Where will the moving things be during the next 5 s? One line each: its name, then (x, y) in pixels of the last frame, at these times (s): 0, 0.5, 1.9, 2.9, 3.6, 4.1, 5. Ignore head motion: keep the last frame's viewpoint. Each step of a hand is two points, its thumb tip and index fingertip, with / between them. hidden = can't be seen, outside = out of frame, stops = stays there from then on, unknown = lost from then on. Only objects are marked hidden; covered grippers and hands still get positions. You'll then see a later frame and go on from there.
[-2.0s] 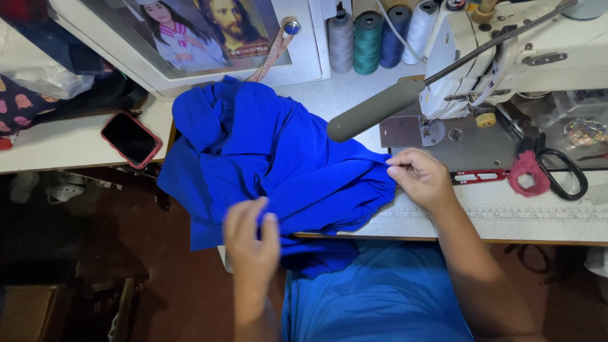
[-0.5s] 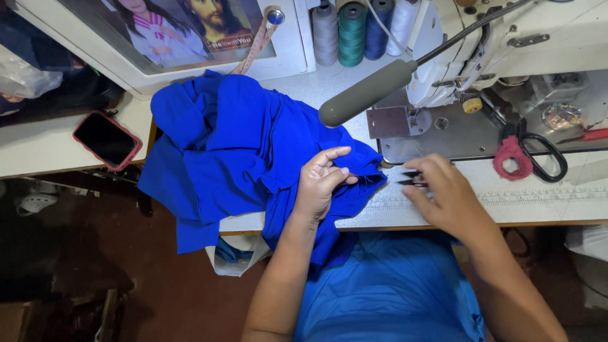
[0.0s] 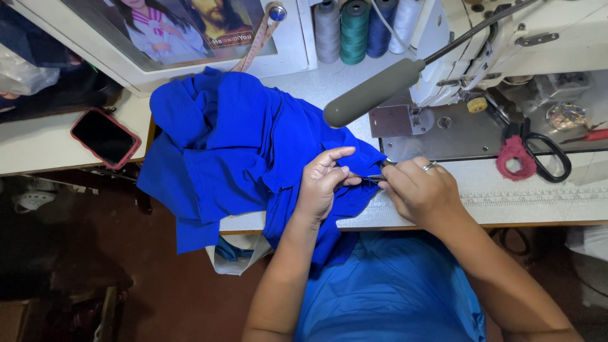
royal blue garment: (257, 157) (255, 154) (257, 154) (256, 153) (255, 154) (255, 159) (213, 209)
small red thread snips: (378, 178) (369, 175) (370, 174) (369, 177) (366, 172) (444, 157) (454, 215)
left hand: (348, 169)/(352, 149) (348, 169)/(353, 149) (353, 169)/(362, 153) (354, 170)/(361, 153) (345, 167)/(362, 155) (356, 212)/(358, 206) (160, 158)/(141, 142)
right hand: (384, 180)/(385, 173) (379, 176)/(381, 172) (388, 176)/(388, 172) (390, 180)/(386, 179) (383, 177)/(384, 172) (456, 159)/(458, 148) (312, 307)/(280, 310)

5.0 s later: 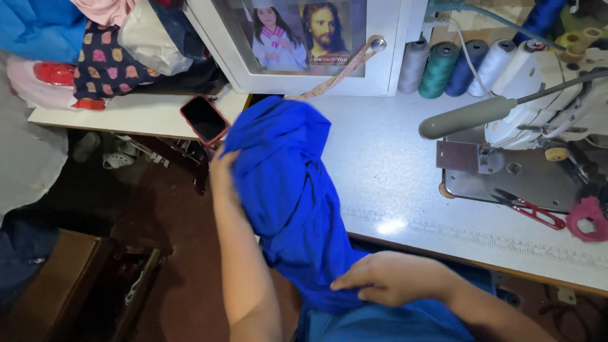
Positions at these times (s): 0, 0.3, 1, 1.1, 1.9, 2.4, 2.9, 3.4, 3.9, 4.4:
royal blue garment: (287, 190) (257, 192) (342, 168) (342, 168) (346, 162) (343, 155) (355, 130) (336, 136) (338, 135) (340, 141)
left hand: (254, 138)/(243, 122) (228, 116)/(217, 102) (275, 149)/(274, 148) (284, 171)/(284, 169) (278, 124)/(278, 132) (281, 132)/(276, 127) (320, 177)/(314, 139) (256, 88)/(283, 80) (257, 95)/(239, 81) (274, 111)/(272, 97)
right hand: (361, 295)/(331, 289) (334, 214)/(328, 186) (418, 218)/(407, 202) (406, 260)/(391, 230) (410, 122)/(418, 87) (366, 178)/(359, 166) (388, 71)/(407, 26) (409, 195)/(402, 169) (400, 145)/(403, 139) (405, 138)/(401, 128)

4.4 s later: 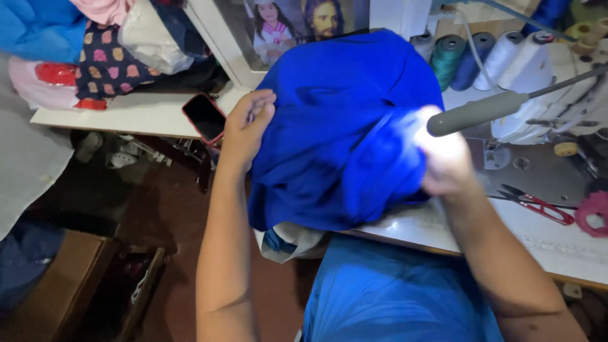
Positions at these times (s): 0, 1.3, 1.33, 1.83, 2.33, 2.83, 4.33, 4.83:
royal blue garment: (342, 133) (341, 128) (346, 129) (348, 127) (363, 131) (364, 127) (369, 113) (369, 121)
right hand: (407, 129)/(403, 119) (409, 175)/(409, 169) (409, 173)/(411, 169) (420, 171)/(425, 169) (463, 177)/(464, 182) (365, 170)/(392, 133) (426, 134)/(425, 127) (413, 140)/(417, 136)

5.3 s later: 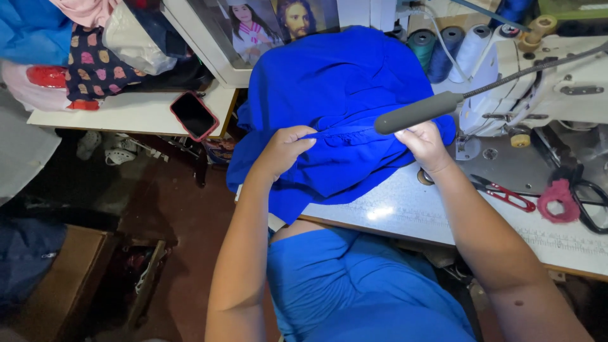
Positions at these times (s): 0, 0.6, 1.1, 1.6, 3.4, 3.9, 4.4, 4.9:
royal blue garment: (340, 119) (334, 118) (334, 114) (334, 117) (325, 114) (319, 123) (322, 127) (324, 129)
small red thread snips: (503, 194) (503, 194) (503, 194) (486, 187) (494, 194) stops
large scissors with pink-wrapped handle: (566, 182) (566, 182) (566, 182) (566, 182) (528, 271) (435, 260) (431, 261) (430, 259)
left hand: (319, 139)/(323, 130) (323, 186)/(329, 189) (315, 134)/(330, 148) (361, 186)/(352, 180) (325, 140)/(331, 139) (336, 179)/(333, 174) (341, 191)/(337, 177) (354, 191)/(353, 181)
right hand: (397, 130)/(389, 125) (397, 183)/(390, 184) (414, 205)/(403, 187) (496, 201)/(494, 186) (521, 327)/(530, 307) (455, 305)/(451, 286) (447, 297)/(450, 287) (443, 296)/(446, 284)

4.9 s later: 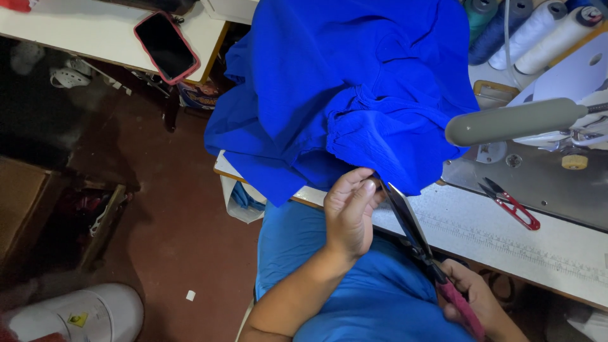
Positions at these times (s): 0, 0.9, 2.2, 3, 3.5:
large scissors with pink-wrapped handle: (437, 269) (435, 272) (428, 266) (430, 241) (427, 236)
left hand: (369, 184)/(370, 171) (375, 181)/(351, 156) (367, 174)/(351, 150) (341, 141)/(315, 111) (342, 145)/(336, 140)
right hand: (445, 310)/(443, 293) (451, 312)/(445, 296) (441, 304)/(442, 290) (443, 281)/(444, 273) (439, 275)/(449, 268)

